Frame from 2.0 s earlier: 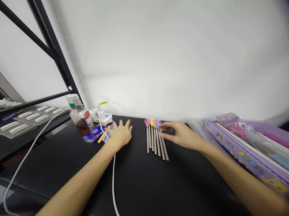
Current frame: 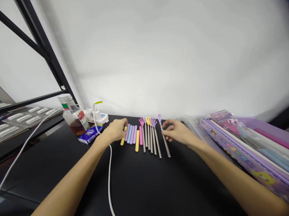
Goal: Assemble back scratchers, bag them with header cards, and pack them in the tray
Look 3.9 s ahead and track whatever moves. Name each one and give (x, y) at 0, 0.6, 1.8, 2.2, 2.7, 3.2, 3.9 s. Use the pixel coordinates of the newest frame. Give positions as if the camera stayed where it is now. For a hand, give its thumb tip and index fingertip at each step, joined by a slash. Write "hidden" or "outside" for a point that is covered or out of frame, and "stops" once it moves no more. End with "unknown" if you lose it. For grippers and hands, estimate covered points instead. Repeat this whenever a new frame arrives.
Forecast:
purple-claw metal back scratcher: (164, 137) (164, 134) (169, 125) (204, 119) (211, 126) (207, 129) (196, 127)
yellow handle grip: (124, 136) (127, 120) (129, 131) stops
purple handle grip: (127, 133) (127, 133) (130, 120) (165, 123) (165, 127) (165, 131) (162, 128)
left hand: (124, 131)/(127, 127) (125, 124)/(129, 115) (128, 123)/(133, 115) (165, 125)/(168, 121) (166, 129)/(169, 125) (174, 135)/(175, 133) (166, 131)/(167, 129)
right hand: (164, 134)/(163, 129) (163, 131)/(163, 124) (173, 120)/(171, 119) (211, 109)/(209, 118) (212, 113)/(210, 125) (207, 115)/(207, 131) (198, 126)/(196, 132)

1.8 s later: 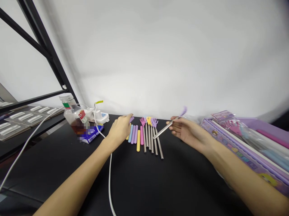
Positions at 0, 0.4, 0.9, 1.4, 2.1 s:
purple-claw metal back scratcher: (169, 125) (204, 120) (208, 126) (206, 129) (194, 127)
purple handle grip: (131, 120) (166, 122) (165, 127) (166, 131) (163, 128)
left hand: (128, 123)/(133, 115) (166, 125)/(169, 121) (167, 129)/(170, 125) (175, 135)/(176, 133) (167, 131)/(167, 129)
right hand: (173, 120)/(172, 119) (212, 110)/(211, 119) (213, 113)/(211, 125) (209, 115)/(208, 131) (199, 126)/(198, 132)

